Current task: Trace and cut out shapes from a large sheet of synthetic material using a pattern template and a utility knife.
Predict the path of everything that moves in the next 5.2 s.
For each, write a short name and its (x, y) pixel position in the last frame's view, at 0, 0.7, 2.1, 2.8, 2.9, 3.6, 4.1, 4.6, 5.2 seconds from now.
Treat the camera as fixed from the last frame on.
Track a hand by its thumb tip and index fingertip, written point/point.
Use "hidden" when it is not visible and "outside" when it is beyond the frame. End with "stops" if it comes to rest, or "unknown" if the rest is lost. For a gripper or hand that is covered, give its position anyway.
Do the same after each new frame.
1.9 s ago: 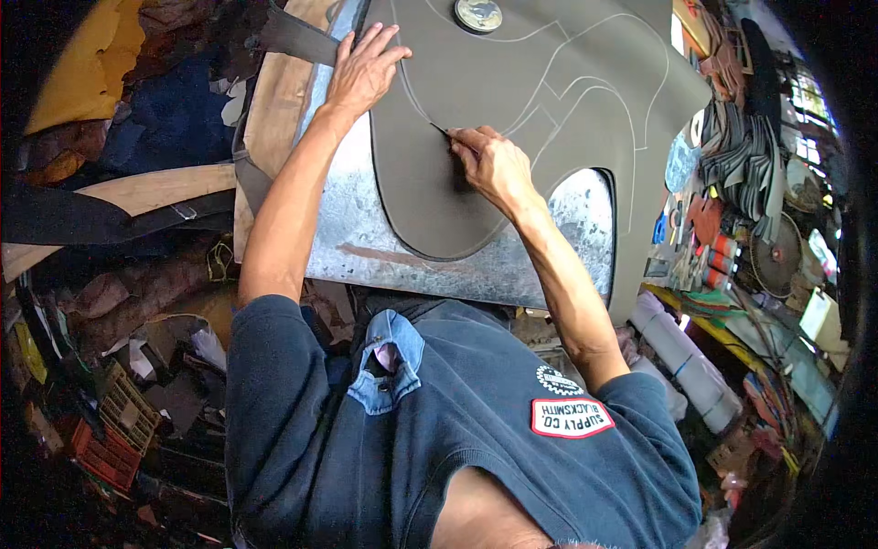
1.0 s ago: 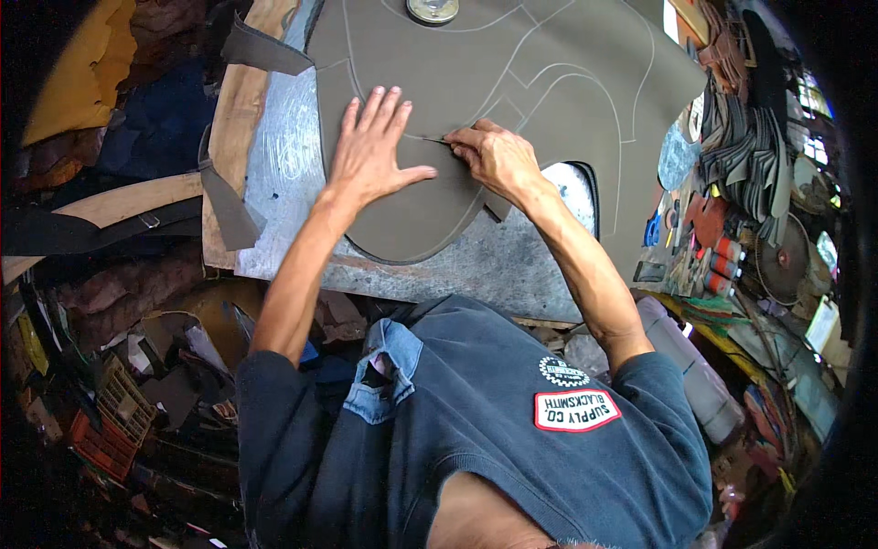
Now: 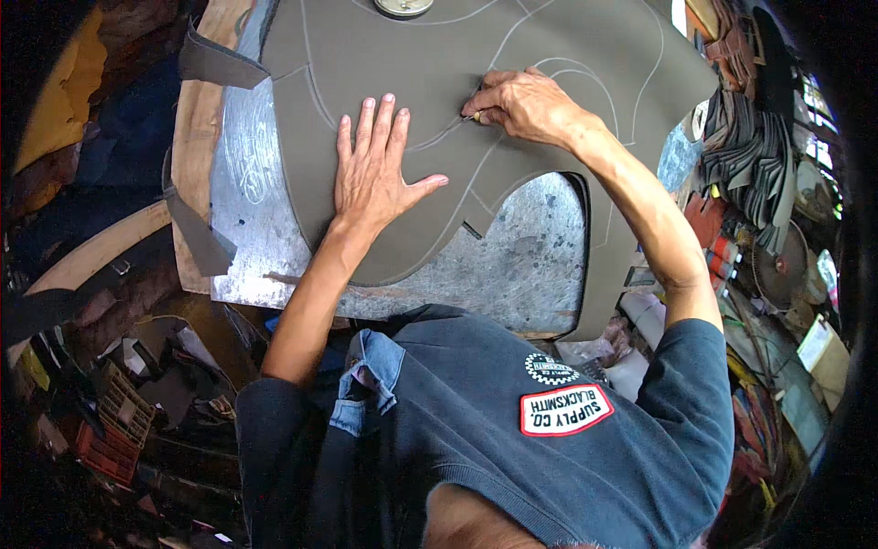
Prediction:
utility knife: (469, 117) (485, 92) (523, 104) (504, 117) (512, 131) (505, 149) (499, 142) (455, 233) (435, 254)
left hand: (442, 181)/(404, 111) (493, 122)/(455, 63) (474, 113)/(462, 67) (470, 95)/(477, 86) (467, 94)/(473, 85) (491, 110)/(515, 102) (494, 123)/(512, 125) (499, 121)/(518, 122) (444, 210)/(465, 211)
right hand: (485, 116)/(470, 109) (498, 95)/(482, 92) (529, 113)/(522, 92) (516, 138)/(510, 120) (525, 152)/(519, 135) (500, 160)/(515, 146) (492, 151)/(504, 140) (449, 237)/(462, 224) (428, 259)/(442, 248)

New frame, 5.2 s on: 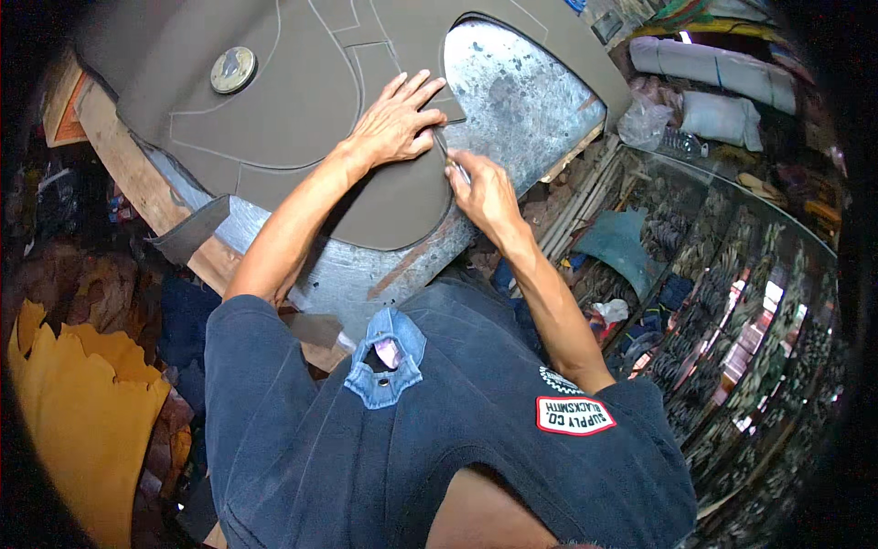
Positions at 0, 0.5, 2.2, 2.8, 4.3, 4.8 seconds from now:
utility knife: (454, 165) (457, 185) (476, 186) (406, 71) (612, 29) outside
curved olive-gray cutout piece: (391, 206) (391, 206) (380, 184) (365, 194) (522, 26) outside
left hand: (425, 133)/(438, 118) (435, 156)/(444, 144) (367, 223)/(369, 203) (354, 255)/(347, 234) (521, 103)/(497, 89) (498, 85)/(472, 57)
right hand: (453, 172)/(454, 156) (458, 192)/(459, 175) (470, 197)/(470, 183) (401, 81)/(392, 60) (600, 31)/(591, 10) unknown

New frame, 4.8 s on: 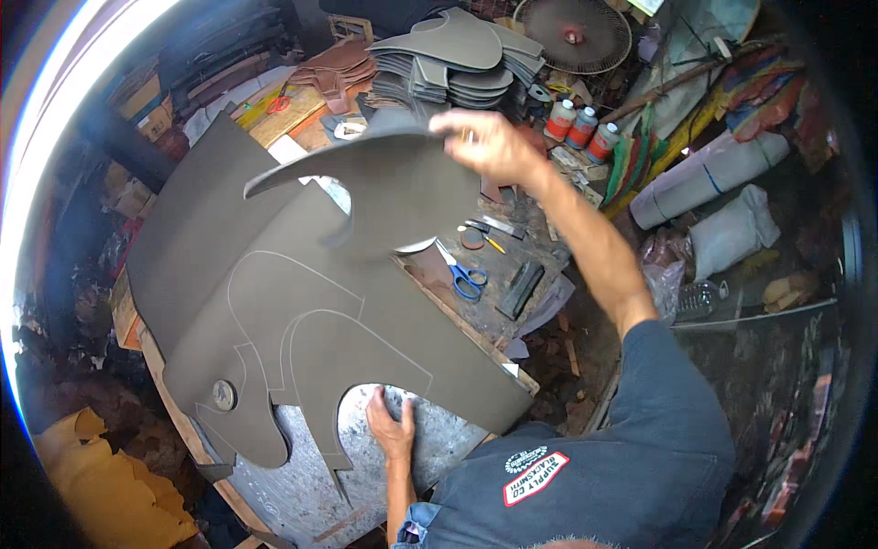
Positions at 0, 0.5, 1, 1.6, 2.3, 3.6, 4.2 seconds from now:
utility knife: (466, 136) (513, 50) (514, 77) (463, 329) (340, 451) (418, 459) (557, 404)
curved olive-gray cutout piece: (405, 185) (442, 26) (437, 53) stops
narrow olive-gray scrap strip: hidden hidden hidden (347, 461) (350, 459) (411, 465) hidden
left hand: (402, 405)/(372, 389) (417, 411)/(385, 394) (422, 413)/(392, 397) (323, 446)/(311, 441) (336, 451)/(327, 441) (336, 444)/(335, 432) (353, 442)/(328, 432)
right hand: (446, 150)/(430, 129) (492, 30)/(497, 29) (495, 41)/(500, 33) (451, 341)/(447, 321) (352, 454)/(340, 446) (446, 466)/(419, 457) (555, 410)/(549, 391)

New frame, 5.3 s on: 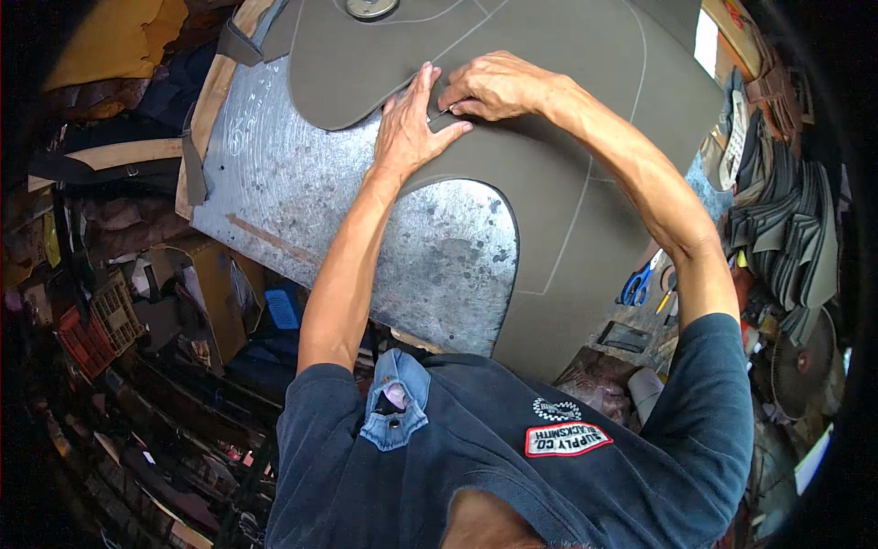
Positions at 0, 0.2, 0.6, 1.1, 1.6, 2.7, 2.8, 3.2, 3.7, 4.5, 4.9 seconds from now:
utility knife: (446, 113) (454, 107) (476, 91) (512, 78) (549, 84) (579, 116) (583, 123) (585, 156) (538, 290) (522, 292) (519, 287)
left hand: (468, 131)/(426, 63) (467, 129)/(430, 66) (467, 132)/(432, 69) (462, 131)/(430, 70) (459, 130)/(429, 70) (565, 134)/(556, 75) (566, 134)/(557, 74) (567, 130)/(558, 67) (567, 126)/(562, 61) (502, 294)/(507, 273) (503, 284)/(507, 272)
right hand: (458, 109)/(445, 102) (465, 105)/(454, 100) (490, 91)/(480, 85) (526, 80)/(517, 71) (561, 89)/(555, 79) (589, 125)/(584, 115) (591, 131)/(588, 123) (586, 168)/(589, 162) (537, 298)/(541, 294) (539, 304)/(534, 289) (534, 296)/(528, 283)

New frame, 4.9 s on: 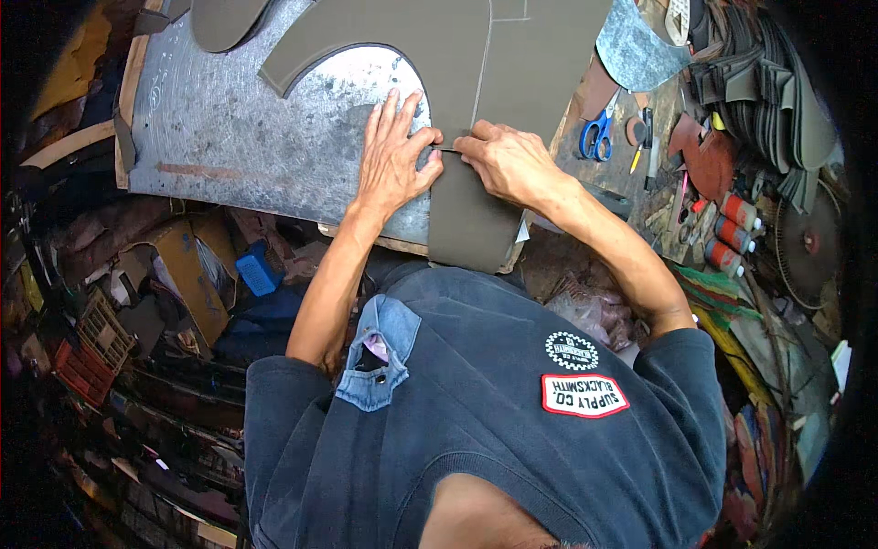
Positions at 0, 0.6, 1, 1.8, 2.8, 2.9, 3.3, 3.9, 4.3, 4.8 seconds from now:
utility knife: (451, 151) (498, 148) (391, 144) (347, 86) hidden hidden hidden (817, 173) (783, 161) (770, 166)
curved olive-gray cutout piece: (432, 34) (432, 34) (387, 0) (378, 3) (292, 42) (304, 65) (595, 49) hidden hidden hidden
left hand: (435, 155)/(435, 139) (431, 155)/(432, 139) (284, 49)/(282, 32) outside outside outside outside (457, 145)/(463, 110) unknown
right hand: (471, 158)/(462, 146) (515, 156)/(508, 145) (401, 164)/(401, 144) (341, 110)/(322, 77) (393, 23)/outside (409, 20)/outside (632, 41)/(633, 28) unknown

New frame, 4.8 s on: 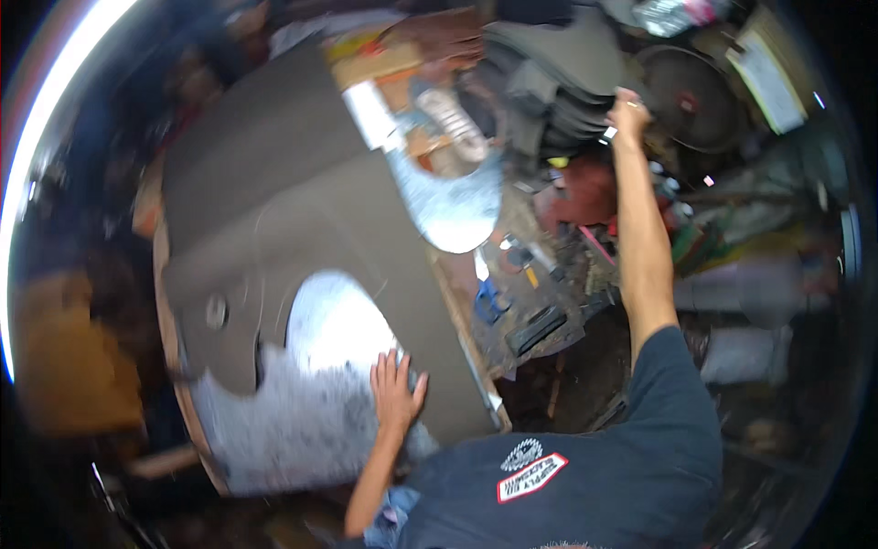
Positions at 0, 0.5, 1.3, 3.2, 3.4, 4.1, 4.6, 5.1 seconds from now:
large olive-gray synthetic sheet: (288, 213) (288, 213) (252, 265) (327, 293) (325, 284) (294, 267) (328, 286) (319, 295)
left hand: (425, 376)/(408, 354) (280, 362)/(271, 354) (266, 361)/(230, 344) (260, 446)/(268, 428) (260, 449)/(267, 429) (164, 279)/(162, 281) (203, 296)/(189, 300) (212, 299)/(202, 304)
right hand: (616, 87)/(612, 94) (496, 320)/(501, 309) (484, 372)/(504, 356) (545, 445)/(553, 440) (528, 428)/(535, 421) (411, 153)/(425, 155) (414, 197)/(422, 203) (431, 188)/(442, 190)

